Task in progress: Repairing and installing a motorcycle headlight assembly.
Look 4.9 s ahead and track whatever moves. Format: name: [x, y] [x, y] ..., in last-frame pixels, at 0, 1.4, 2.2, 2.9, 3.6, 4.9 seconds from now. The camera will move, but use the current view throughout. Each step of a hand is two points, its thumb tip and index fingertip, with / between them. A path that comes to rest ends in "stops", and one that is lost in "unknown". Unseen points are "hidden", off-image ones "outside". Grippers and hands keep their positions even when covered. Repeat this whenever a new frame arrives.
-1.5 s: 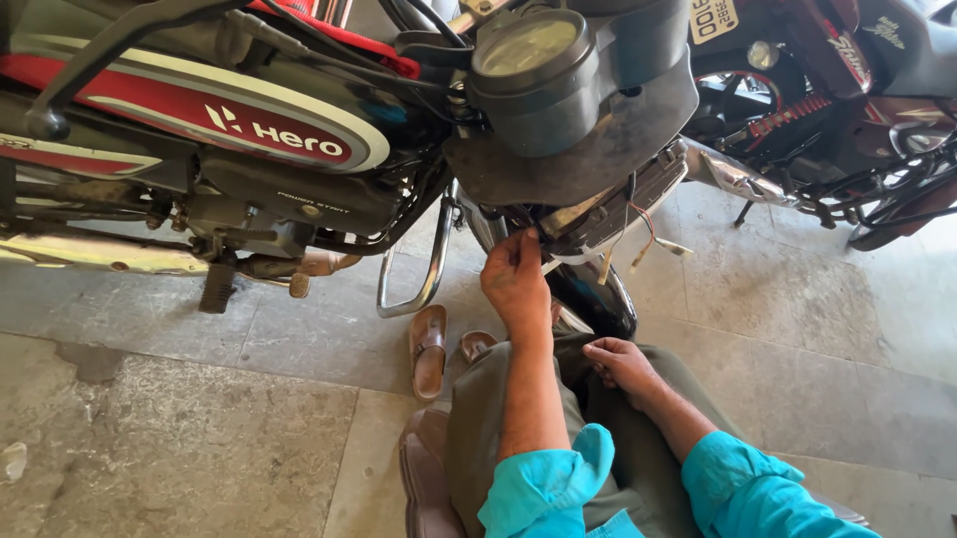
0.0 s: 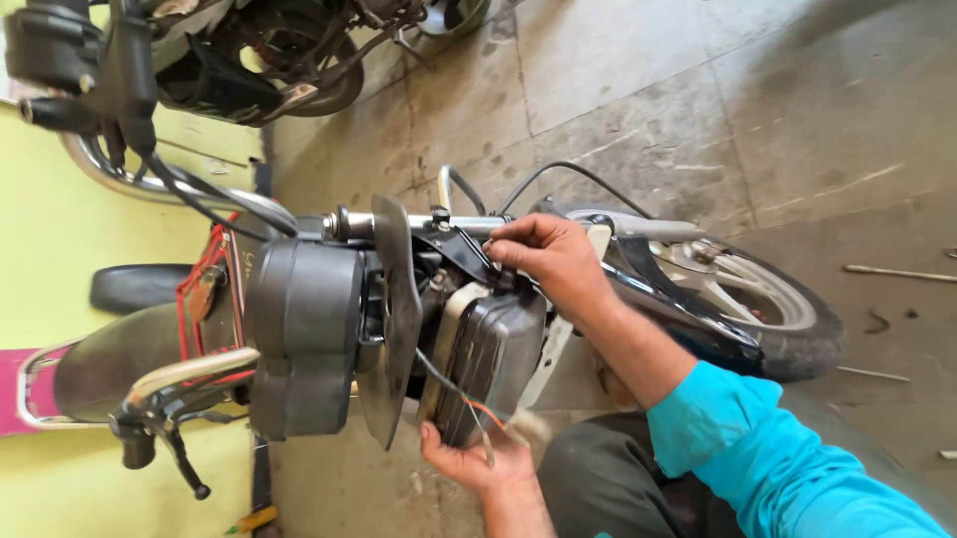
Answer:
rectangular headlight assembly: [484, 363] [517, 296] [512, 301] [508, 307] [499, 307] [499, 306]
small metal bolt: [487, 247] [497, 255] [484, 262] [478, 271] hidden hidden
left hand: [423, 426]/[434, 386] [548, 322]/[465, 250] [541, 320]/[457, 248] [541, 328]/[452, 252] [531, 328]/[447, 250] [534, 326]/[443, 246]
right hand: [498, 249]/[496, 238] [511, 250]/[504, 239] [496, 261]/[487, 257] [485, 267]/[491, 269] [480, 264]/[485, 266] [479, 266]/[492, 270]

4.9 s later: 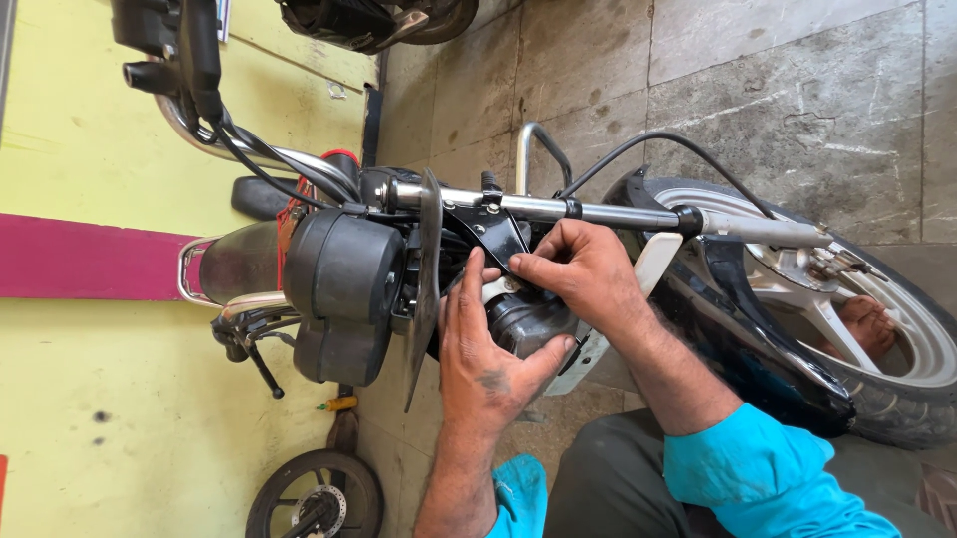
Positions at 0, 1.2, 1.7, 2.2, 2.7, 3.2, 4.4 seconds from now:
rectangular headlight assembly: [526, 320] [522, 325] [521, 323] [516, 328] [525, 336] [502, 356] [537, 351]
left hand: [565, 343]/[472, 250] [559, 346]/[462, 256] [557, 345]/[463, 255] [557, 348]/[463, 258] [567, 364]/[463, 280] [660, 515]/[657, 498] [489, 381]/[511, 342]

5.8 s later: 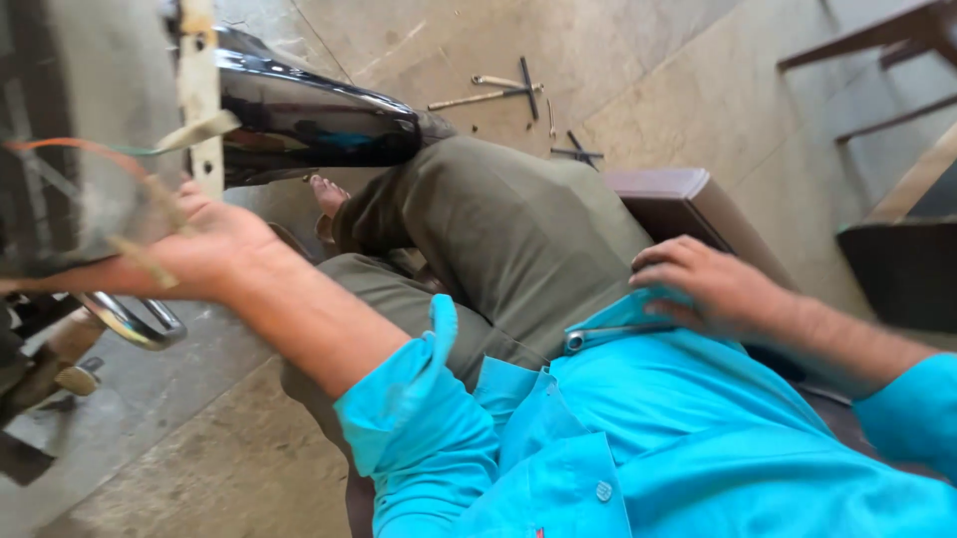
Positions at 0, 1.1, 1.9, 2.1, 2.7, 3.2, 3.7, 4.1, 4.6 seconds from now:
rectangular headlight assembly: [82, 134] [121, 136] [119, 186] [130, 176] [115, 169] [102, 172] [117, 170] [112, 170] [127, 165]
long silver ring spanner: [601, 335] [584, 225] outside outside outside outside outside outside outside
left hand: [40, 292]/[4, 231] [121, 247]/[59, 272] [131, 313]/[135, 267] [138, 297]/[143, 272] [116, 292]/[101, 231] [108, 300]/[74, 236] [111, 300]/[98, 238] [101, 289]/[74, 252] [104, 287]/[131, 302]
right hand: [655, 311]/[640, 286] [600, 235]/[582, 241] outside outside outside outside outside outside outside

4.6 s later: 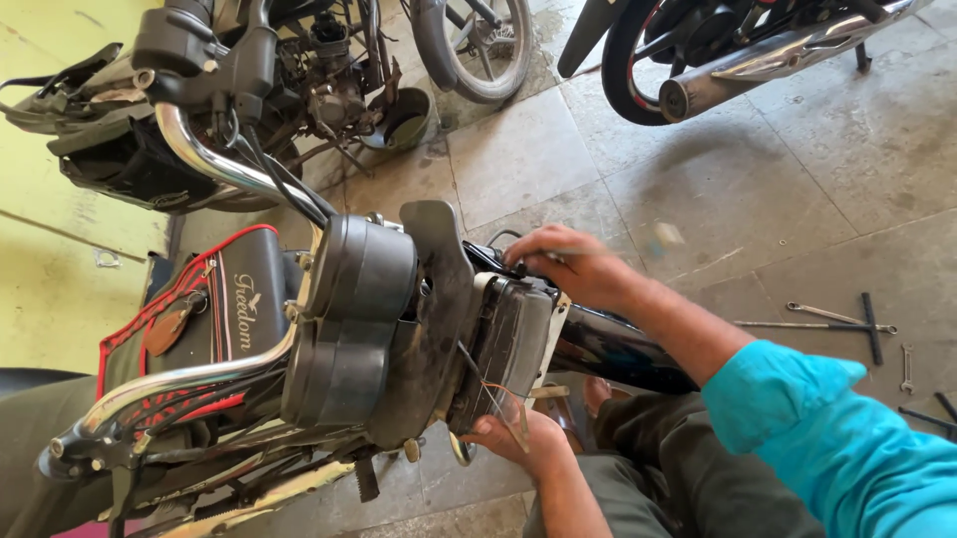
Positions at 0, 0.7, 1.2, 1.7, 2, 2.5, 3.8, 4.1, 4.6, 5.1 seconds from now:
rectangular headlight assembly: [505, 356] [502, 362] [504, 359] [506, 365] [506, 363] [507, 360] [513, 363] [515, 367] [523, 367] [514, 363]
long silver ring spanner: [541, 257] [459, 234] [611, 290] [614, 283] [616, 289] [611, 270] [632, 282] [594, 294] [499, 257] [612, 289]
left hand: [477, 429]/[465, 427] [481, 443]/[462, 412] [481, 432]/[461, 412] [473, 436]/[458, 417] [482, 426]/[462, 422] [471, 442]/[476, 403] [477, 449]/[478, 411] [477, 451]/[488, 399] [487, 440]/[475, 400] [484, 437]/[482, 390]
right hand: [528, 262]/[513, 259] [486, 263]/[500, 254] [531, 281]/[520, 273] [536, 277]/[518, 261] [538, 286]/[516, 266] [552, 264]/[524, 258] [547, 279]/[527, 263] [536, 287]/[518, 268] [519, 273]/[514, 273] [538, 281]/[520, 263]

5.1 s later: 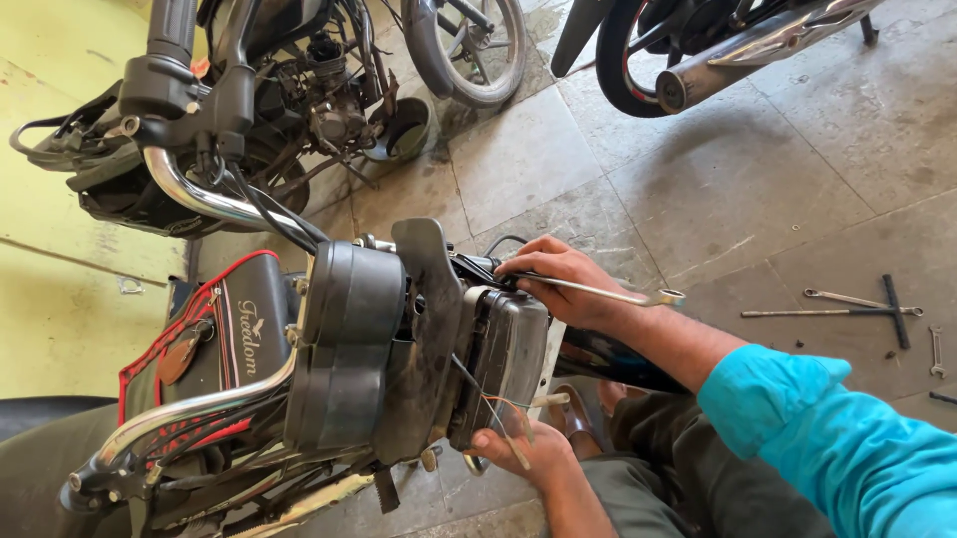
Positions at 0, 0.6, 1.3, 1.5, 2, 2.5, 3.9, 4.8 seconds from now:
rectangular headlight assembly: [501, 368] [499, 375] [429, 408] [425, 417] [488, 397] stops
long silver ring spanner: [595, 290] [489, 262] [737, 388] [727, 385] [493, 455] [384, 518] outside [456, 536]
left hand: [480, 443]/[478, 396] [475, 442]/[464, 402] [470, 436]/[437, 423] [454, 439]/[437, 414] [483, 411]/[487, 397] [497, 400]/[498, 394] [495, 391]/[494, 388] [501, 393]/[494, 385]
right hand: [522, 285]/[504, 269] [502, 282]/[502, 281] [642, 393]/[630, 375] [652, 424]/[642, 410] [464, 476]/[475, 447] [372, 518]/[380, 498] outside outside

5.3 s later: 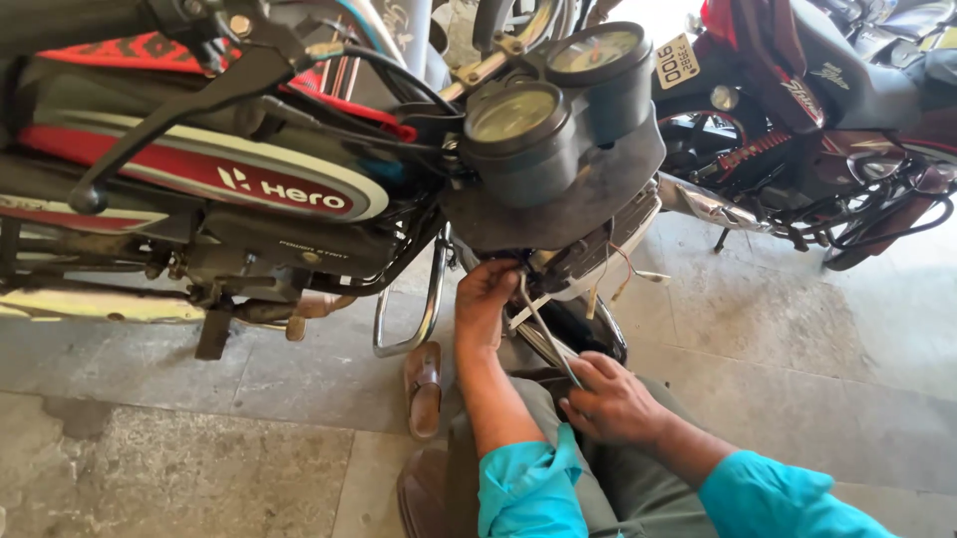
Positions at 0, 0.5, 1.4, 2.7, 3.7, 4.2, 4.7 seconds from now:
long silver ring spanner: [556, 344] [585, 348] [582, 294] [542, 307] [537, 311] [537, 311] [555, 374]
left hand: [517, 273]/[516, 262] [516, 266]/[514, 259] [519, 266]/[517, 257] [520, 268]/[517, 260] [520, 266]/[516, 259] [513, 276]/[511, 266] [533, 262]/[492, 238]
right hand: [566, 404]/[580, 398] [574, 374]/[585, 361] [590, 321]/[603, 306] [566, 346]/[563, 316] [545, 342]/[547, 304] [548, 347]/[547, 304] [571, 401]/[555, 355]

